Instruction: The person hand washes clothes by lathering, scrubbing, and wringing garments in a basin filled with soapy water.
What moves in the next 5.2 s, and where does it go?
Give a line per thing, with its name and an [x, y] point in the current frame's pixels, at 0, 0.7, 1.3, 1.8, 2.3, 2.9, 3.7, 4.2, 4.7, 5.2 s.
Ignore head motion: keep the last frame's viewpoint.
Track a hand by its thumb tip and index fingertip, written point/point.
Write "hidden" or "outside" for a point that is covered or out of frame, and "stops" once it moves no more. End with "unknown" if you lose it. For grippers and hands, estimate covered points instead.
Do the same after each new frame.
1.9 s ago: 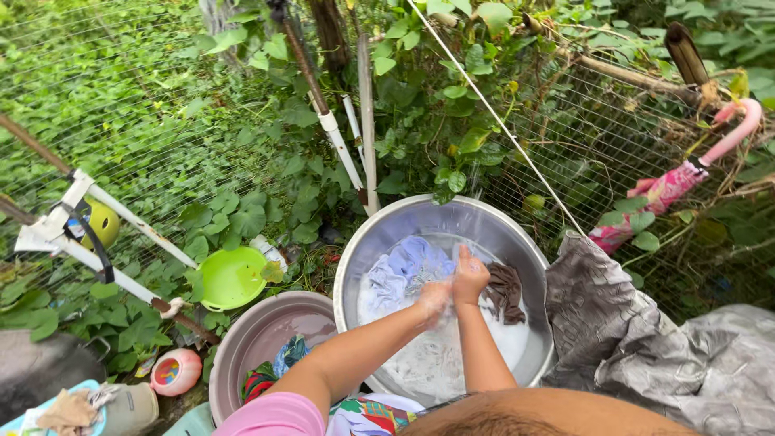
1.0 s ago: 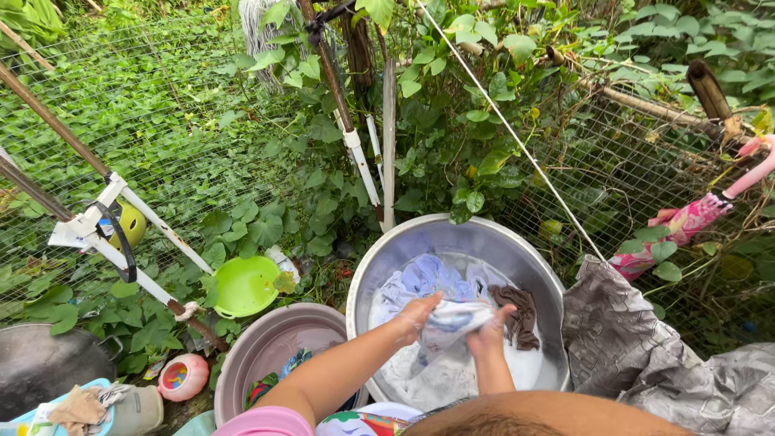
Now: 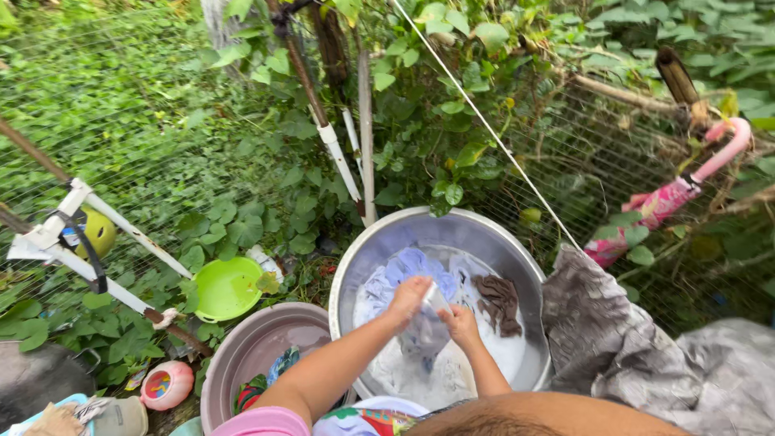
small white garment with blue print and dark trim: [427, 325] [436, 333] [454, 326] [439, 317] [446, 321] [447, 328] [448, 350] [440, 347] [451, 344] [423, 350]
left hand: [429, 278]/[434, 286] [441, 294]/[451, 302] [447, 323]/[459, 318] [441, 305]/[444, 309] [446, 319]/[448, 314] [450, 310]/[457, 288] [459, 324]/[464, 311] [449, 324]/[448, 318] [441, 316]/[443, 308] [437, 291]/[444, 306]
right hand: [436, 299]/[435, 304] [448, 271]/[450, 294] [477, 285]/[473, 289] [496, 320]/[492, 329] [462, 320]/[460, 317] [456, 305]/[454, 296] [467, 328]/[469, 315] [466, 347]/[472, 339] [469, 326]/[470, 310] [416, 301]/[430, 308]

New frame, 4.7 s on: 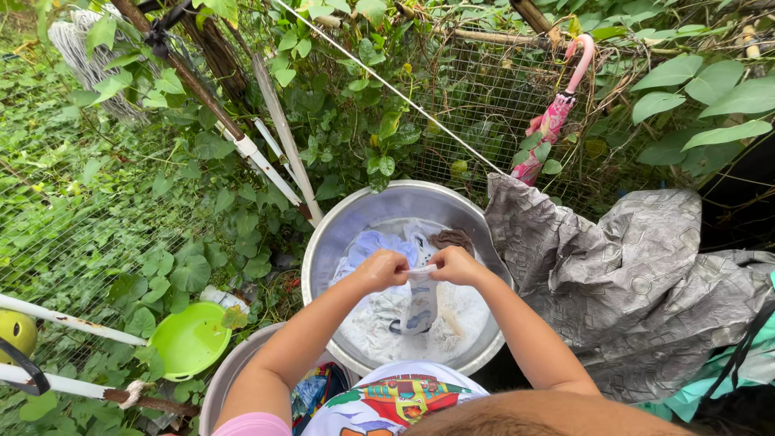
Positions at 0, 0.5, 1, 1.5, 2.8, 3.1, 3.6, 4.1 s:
small white garment with blue print and dark trim: [420, 297] [399, 313] [395, 316] [400, 303] [398, 306] [396, 306] [396, 292] [402, 298]
left hand: [404, 277]/[403, 270] [393, 260]/[404, 269] [401, 250]/[397, 264] [396, 260]/[405, 263] [401, 262]/[403, 273] [400, 264]/[404, 275] [403, 271]/[403, 270] [405, 248]/[410, 240]
right hand: [430, 275]/[426, 263] [378, 273]/[392, 275] [390, 266]/[394, 266] [406, 240]/[410, 249] [400, 226]/[400, 245] [392, 242]/[396, 256] [405, 238]/[415, 254] [397, 258]/[412, 260]

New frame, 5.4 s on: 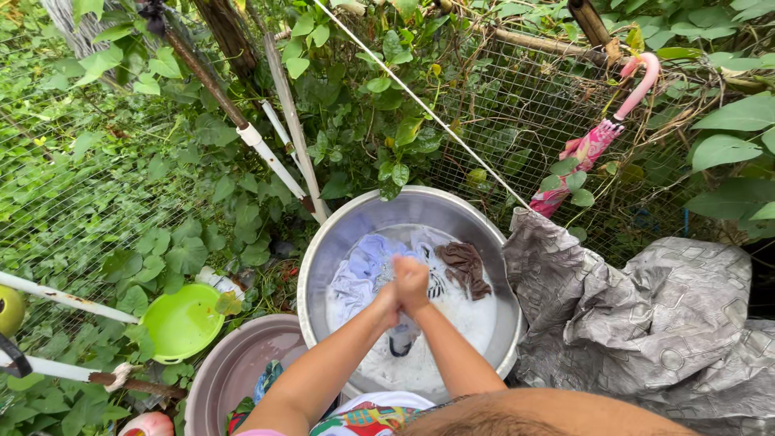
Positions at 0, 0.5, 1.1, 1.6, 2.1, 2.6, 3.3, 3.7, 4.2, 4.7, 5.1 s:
small white garment with blue print and dark trim: [402, 327] [398, 311] [394, 267] [410, 302] [418, 284] [425, 253] [446, 287] [417, 325] [421, 318] [402, 304] [412, 311]
left hand: [396, 272]/[406, 273] [420, 285]/[415, 288] [374, 252]/[370, 248] [408, 262]/[415, 274] [413, 251]/[419, 256] [425, 313]/[418, 292] [387, 289]/[389, 294] [393, 313]/[393, 319] [415, 301]/[412, 310] [375, 289]/[398, 293] [412, 292]/[413, 284]
right hand: [390, 269]/[394, 277] [424, 228]/[425, 247] [405, 263]/[406, 258] [422, 250]/[417, 270] [417, 267]/[421, 275] [436, 244]/[418, 251] [515, 267]/[502, 273] [476, 313]/[467, 329] [435, 329]/[439, 302] [422, 279]/[416, 275] [410, 266]/[409, 273]

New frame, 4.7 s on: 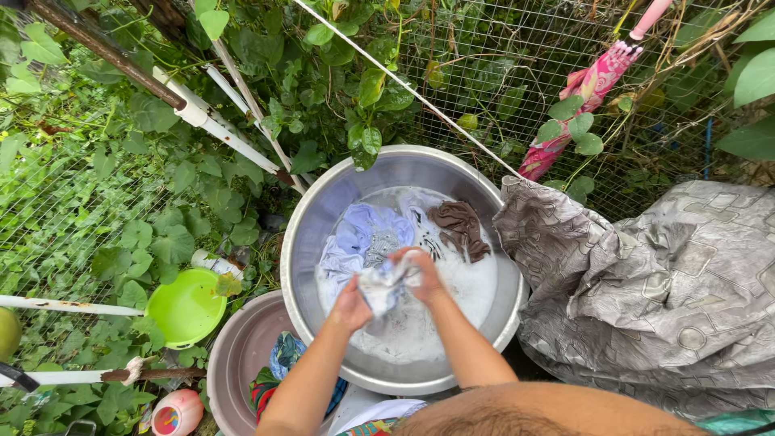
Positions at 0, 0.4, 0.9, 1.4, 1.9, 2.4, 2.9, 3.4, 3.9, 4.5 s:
small white garment with blue print and dark trim: [387, 286] [400, 290] [409, 277] [395, 304] [400, 307] [396, 295] [390, 294] [378, 285] [394, 282] [382, 288]
left hand: [357, 273]/[384, 273] [399, 269]/[401, 258] [378, 279]/[380, 264] [404, 315]/[396, 317] [404, 315]/[393, 306] [377, 287]/[392, 288] [388, 287]/[389, 286] [386, 257]/[401, 260] [400, 255]/[407, 266] [367, 275]/[371, 274]
right hand: [405, 259]/[399, 254] [393, 243]/[393, 250] [470, 256]/[463, 276] [415, 323]/[414, 303] [424, 329]/[423, 323] [437, 287]/[433, 282] [402, 300]/[401, 296] [356, 283]/[365, 285] [405, 259]/[399, 274] [393, 271]/[409, 276]

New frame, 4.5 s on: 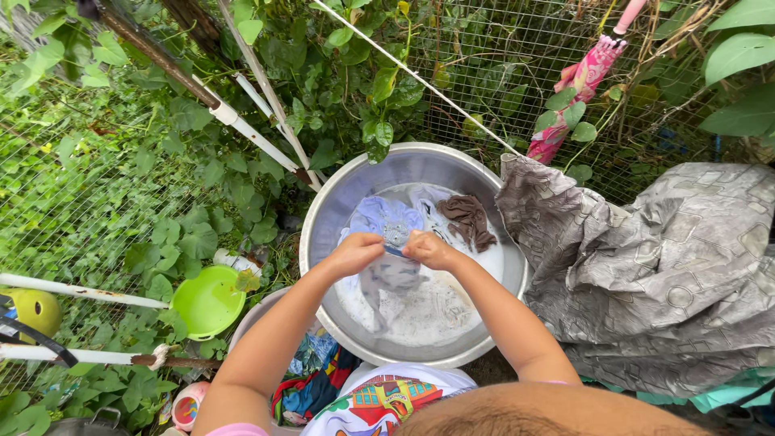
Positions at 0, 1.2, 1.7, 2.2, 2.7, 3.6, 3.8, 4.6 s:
small white garment with blue print and dark trim: [392, 269] [402, 295] [410, 280] [404, 275] [408, 281] [407, 267] [410, 290] [407, 276]
left hand: [378, 256]/[382, 256] [404, 262]/[412, 267] [399, 278]/[401, 280] [394, 257]/[406, 256] [399, 267]/[408, 270] [393, 251]/[404, 259] [402, 259]/[411, 266] [404, 261]/[411, 266]
right hand: [402, 252]/[417, 259] [393, 239]/[398, 254] [420, 255]/[429, 265] [386, 245]/[393, 255] [414, 233]/[418, 259] [368, 266]/[378, 275] [406, 222]/[409, 242] [407, 255]/[414, 264]

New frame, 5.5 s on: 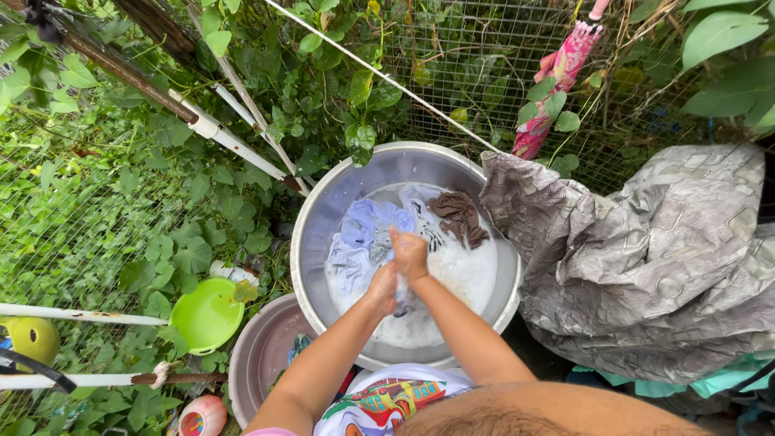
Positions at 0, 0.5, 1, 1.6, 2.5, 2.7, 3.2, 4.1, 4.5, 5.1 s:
small white garment with blue print and dark trim: [400, 288] [395, 257] [400, 288] [405, 277] [401, 280] [403, 266] [405, 276] [407, 282] [410, 285] [409, 297]
left hand: [400, 259]/[409, 264] [384, 253]/[388, 245] [389, 287]/[382, 269] [400, 264]/[407, 265] [392, 254]/[405, 262] [383, 249]/[396, 253] [403, 271]/[410, 274] [409, 277]/[413, 277] [412, 281]/[415, 281] [379, 289]/[383, 287]
right hand: [390, 230]/[401, 248] [422, 252]/[426, 260] [407, 283]/[408, 282] [408, 252]/[407, 258] [409, 239]/[413, 252] [420, 233]/[425, 253] [423, 245]/[429, 244] [420, 276]/[420, 271] [424, 277]/[427, 274] [462, 255]/[460, 257]

